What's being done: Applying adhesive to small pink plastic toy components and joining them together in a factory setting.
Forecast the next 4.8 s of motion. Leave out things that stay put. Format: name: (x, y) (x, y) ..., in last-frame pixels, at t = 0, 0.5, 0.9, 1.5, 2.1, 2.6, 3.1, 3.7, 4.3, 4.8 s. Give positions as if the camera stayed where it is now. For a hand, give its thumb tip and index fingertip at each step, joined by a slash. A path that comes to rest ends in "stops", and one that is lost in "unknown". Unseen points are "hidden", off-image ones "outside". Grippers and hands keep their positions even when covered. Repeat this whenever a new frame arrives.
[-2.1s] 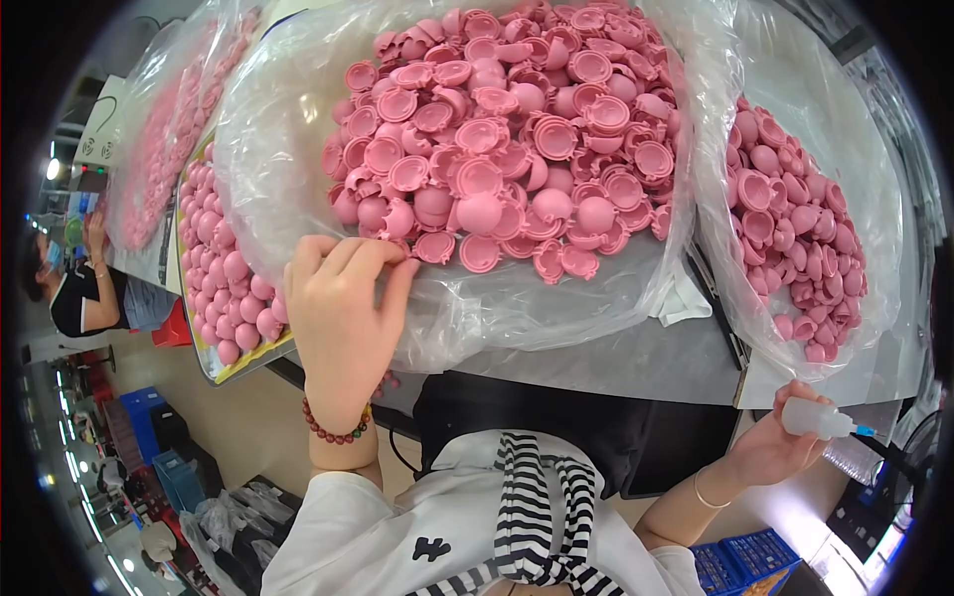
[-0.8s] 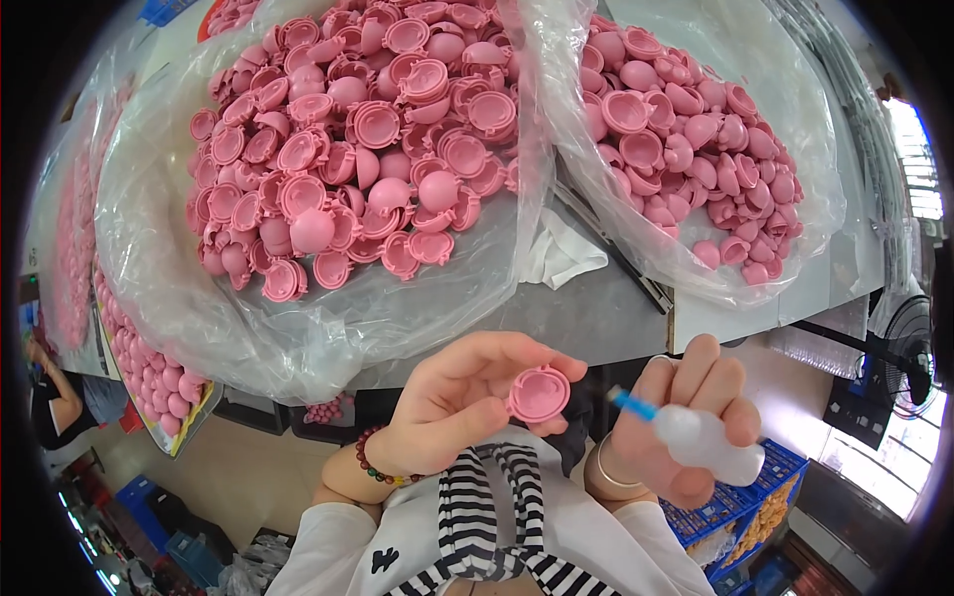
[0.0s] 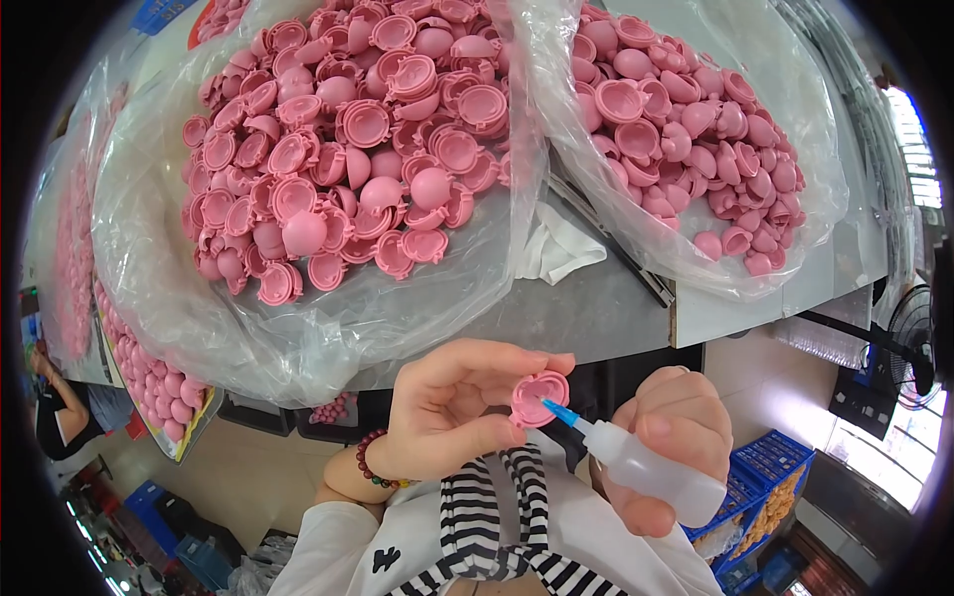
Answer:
glue bottle with blue nozzle: (653, 474) (658, 463) (838, 301) (818, 275) (818, 275) (818, 275) (818, 275) (818, 275) (817, 316) (693, 359)
pink rimmed half shell: (538, 398) (522, 389) (511, 411) (528, 403) (527, 408) (549, 402) (547, 402) (509, 423) (511, 434) (131, 352)
pink domed half shell: (757, 264) (757, 264) (757, 264) (757, 264) (745, 272) (573, 397) (553, 408) (513, 429) (514, 435) (132, 352)
left hand: (516, 443)/(532, 360) (519, 425)/(518, 370) (479, 429)/(501, 365) (525, 454)/(514, 376) (524, 452)/(519, 377) (548, 430)/(554, 370) (560, 447)/(565, 368) (498, 470)/(544, 389) (497, 481)/(541, 404) (144, 346)/(131, 336)
right hand: (642, 559)/(651, 420) (661, 547)/(678, 420) (827, 299)/(842, 306) (808, 291)/(837, 299) (747, 288)/(766, 270) (567, 415)/(585, 375) (558, 413)/(578, 397) (818, 308)/(838, 319) (829, 318)/(833, 300) (689, 381)/(704, 325)

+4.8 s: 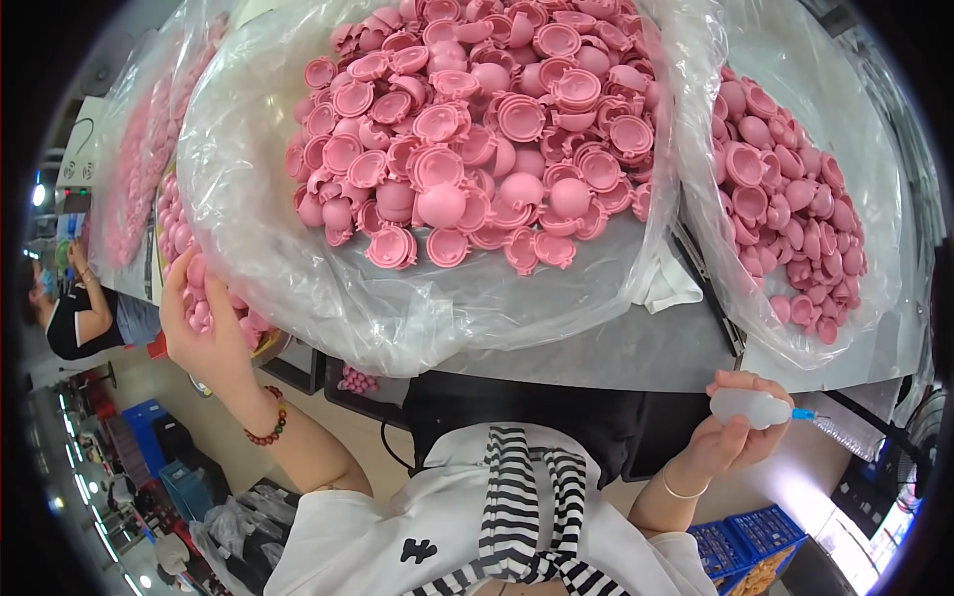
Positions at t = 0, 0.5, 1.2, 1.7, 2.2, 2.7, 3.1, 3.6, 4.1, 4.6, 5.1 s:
glue bottle with blue nozzle: (750, 407) (735, 424) (777, 452) (744, 465) (736, 461) (744, 450) (809, 434) (867, 357) (864, 344) stops
pink rimmed half shell: (389, 247) (390, 245) (603, 403) (633, 385) (626, 390) (622, 398) (614, 392) (628, 411) (632, 401) (617, 395) (629, 406)
pink domed half shell: (826, 329) (826, 329) (826, 329) (826, 329) (826, 329) (826, 329) (826, 329) (826, 329) (833, 331) (659, 356) (657, 402)
left hand: (212, 269)/(200, 255) (381, 251)/(374, 241) (609, 407)/(637, 389) (609, 427)/(643, 346) (600, 420)/(631, 355) (600, 426)/(627, 365) (603, 411)/(629, 389) (594, 413)/(637, 359) (617, 436)/(636, 379) (595, 433)/(618, 358) (615, 424)/(638, 372)
right hand: (747, 424)/(765, 378) (730, 443)/(750, 391) (747, 511)/(781, 432) (716, 545)/(725, 436) (706, 544)/(714, 430) (692, 528)/(714, 415) (799, 472)/(829, 422) (858, 352)/(874, 356) (815, 340)/(833, 324) (642, 368)/(658, 333) (636, 413)/(661, 383)

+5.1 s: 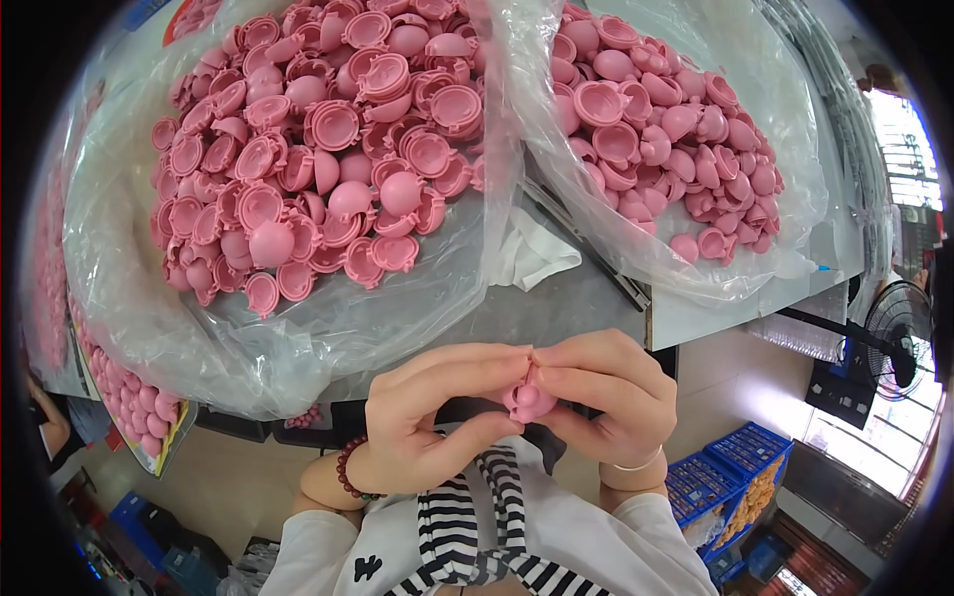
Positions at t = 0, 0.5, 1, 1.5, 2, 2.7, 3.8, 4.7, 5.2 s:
glue bottle with blue nozzle: (793, 265) (793, 265) (793, 265) (798, 265) (787, 339) (721, 377) (666, 474) (645, 467) (757, 380)
pink rimmed half shell: (520, 399) (514, 398) (506, 442) (494, 441) (115, 394) hidden hidden hidden hidden
pink domed half shell: (537, 396) (523, 391) (509, 443) (490, 447) (120, 389) hidden hidden hidden hidden
pink rimmed half shell: (262, 292) (262, 292) (262, 292) (262, 292) (262, 292) (269, 285) (520, 402) (515, 398) (523, 384)
left hand: (513, 419)/(517, 362) (535, 434)/(534, 359) (505, 503)/(537, 418) (456, 466)/(523, 416) (116, 377)/(99, 366) (263, 296)/(244, 285) (499, 440)/(506, 358) (500, 436)/(506, 366) (501, 412)/(514, 382)
right hand: (533, 403)/(544, 370) (523, 417)/(533, 406) (643, 380)/(642, 390) (787, 260)/(798, 261) (792, 342)/(795, 316) (725, 398)/(729, 339) (660, 551)/(652, 424) (631, 543)/(626, 410) (752, 408)/(790, 359)

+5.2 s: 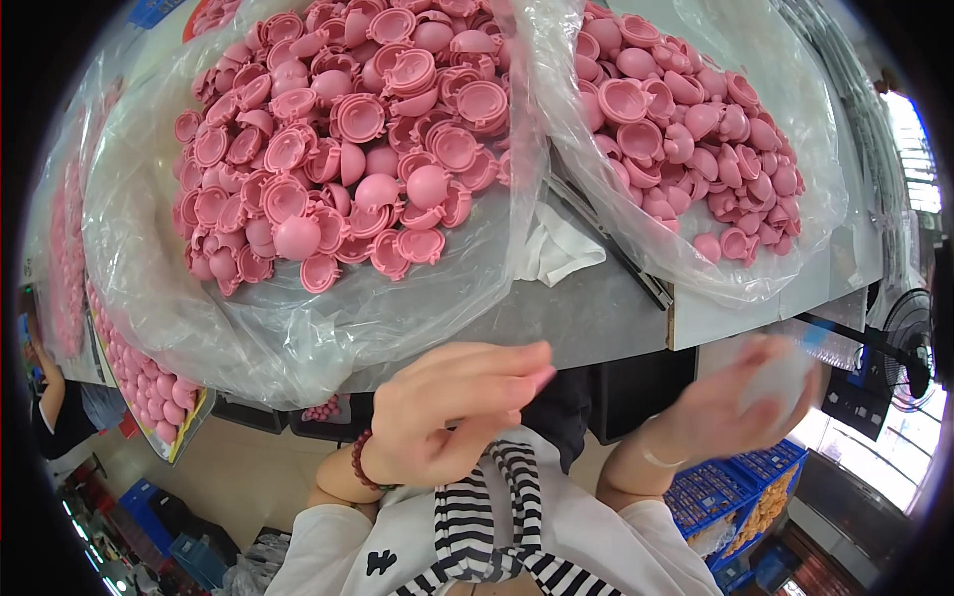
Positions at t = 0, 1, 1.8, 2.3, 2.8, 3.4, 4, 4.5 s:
glue bottle with blue nozzle: (775, 380) (813, 268) (813, 268) (813, 268) (813, 268) (813, 268) (813, 322) (666, 389)
pink rimmed half shell: (540, 378) (527, 405) (512, 383) (546, 399) (524, 402) (471, 426) (115, 339) hidden
pink domed half shell: (733, 243) (731, 239) (568, 350) (556, 391) (526, 401) (447, 435) (119, 336) hidden
left hand: (517, 407)/(531, 376) (523, 446)/(519, 377) (509, 422)/(508, 350) (538, 418)/(548, 367) (531, 436)/(539, 365) (431, 447)/(500, 417) (122, 350)/(103, 330) (325, 303)/(308, 291)
right hand: (770, 409)/(809, 360) (726, 258)/(741, 242) (580, 359)/(586, 321) (541, 409)/(567, 363) (539, 412)/(550, 411) (808, 270)/(838, 287) (830, 314)/(827, 292) (733, 372)/(721, 313)

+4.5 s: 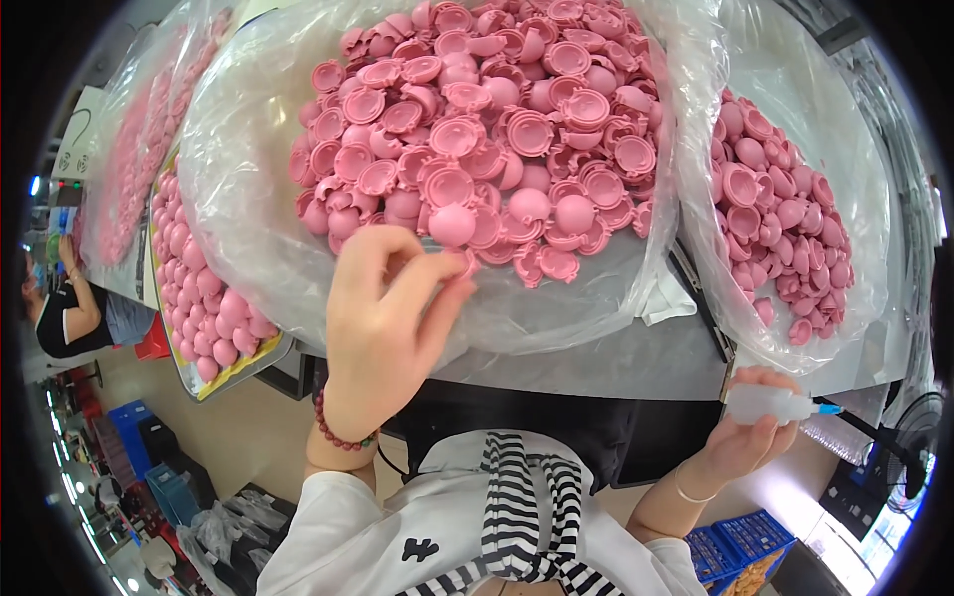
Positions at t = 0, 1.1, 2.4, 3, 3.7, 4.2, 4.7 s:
glue bottle with blue nozzle: (768, 404) (769, 458) (737, 463) (852, 360) stops
pink rimmed half shell: (462, 264) (625, 412) (621, 402) (619, 425) (630, 428) (614, 421) (623, 406)
pink domed half shell: (801, 331) (801, 331) (801, 331) (801, 331) (804, 339) (671, 364) (675, 386)
left hand: (454, 290)/(447, 274) (608, 456)/(635, 364) (599, 424)/(623, 388) (590, 427)/(616, 387) (600, 462)/(626, 402) (587, 462)/(609, 391) (602, 441)/(621, 380)
right hand: (775, 425)/(772, 377) (719, 540)/(745, 436) (703, 556)/(722, 441) (846, 358)/(860, 362) (805, 345)/(821, 327) (662, 386)/(663, 353) (662, 409)/(683, 373)

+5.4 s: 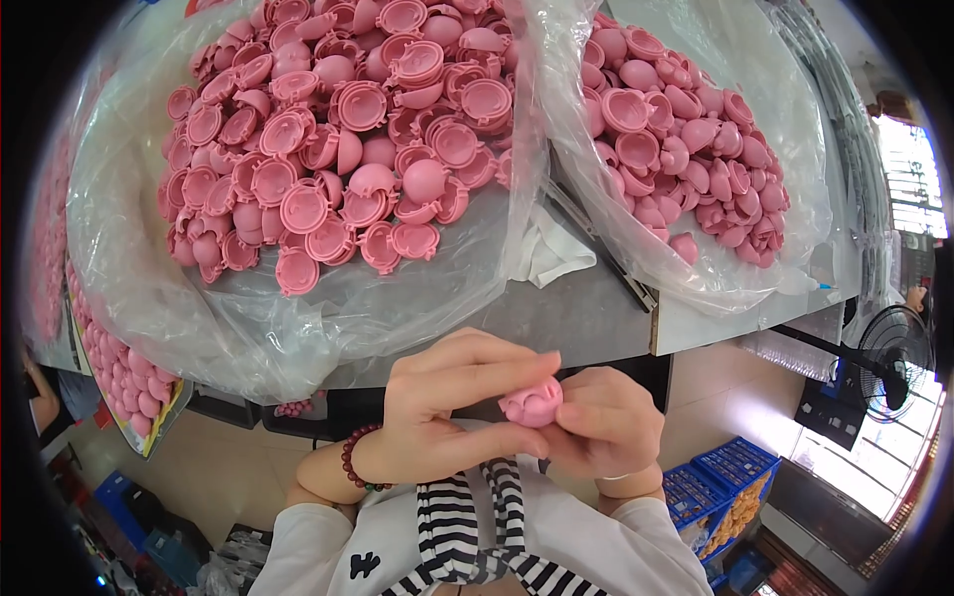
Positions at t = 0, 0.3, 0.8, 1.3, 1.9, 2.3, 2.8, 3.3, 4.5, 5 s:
glue bottle with blue nozzle: (797, 283) (797, 283) (797, 283) (805, 285) (761, 351) (654, 453) (661, 404) (630, 478) (740, 387) (797, 280)
pink rimmed half shell: (528, 402) (527, 401) (482, 404) (459, 467) hidden hidden hidden hidden hidden hidden
pink domed half shell: (537, 405) (532, 405) (486, 405) (462, 467) hidden hidden hidden hidden hidden hidden
pink rimmed half shell: (295, 271) (295, 271) (295, 271) (295, 271) (295, 271) (451, 377) (521, 393) hidden (494, 392) (496, 410)
left hand: (539, 443)/(547, 367) (537, 442)/(543, 370) (412, 423)/(530, 368) (421, 523)/(477, 461) (270, 301)/(256, 276) (453, 401)/(439, 367) (512, 457)/(528, 367) unknown
right hand: (526, 418)/(552, 399) (535, 420)/(549, 413) (814, 329)/(827, 338) (803, 287)/(795, 288) (786, 362)/(786, 307) (674, 471)/(637, 399) (657, 450)/(653, 370) (615, 558)/(617, 427) (770, 414)/(790, 356) (791, 282)/(809, 287)

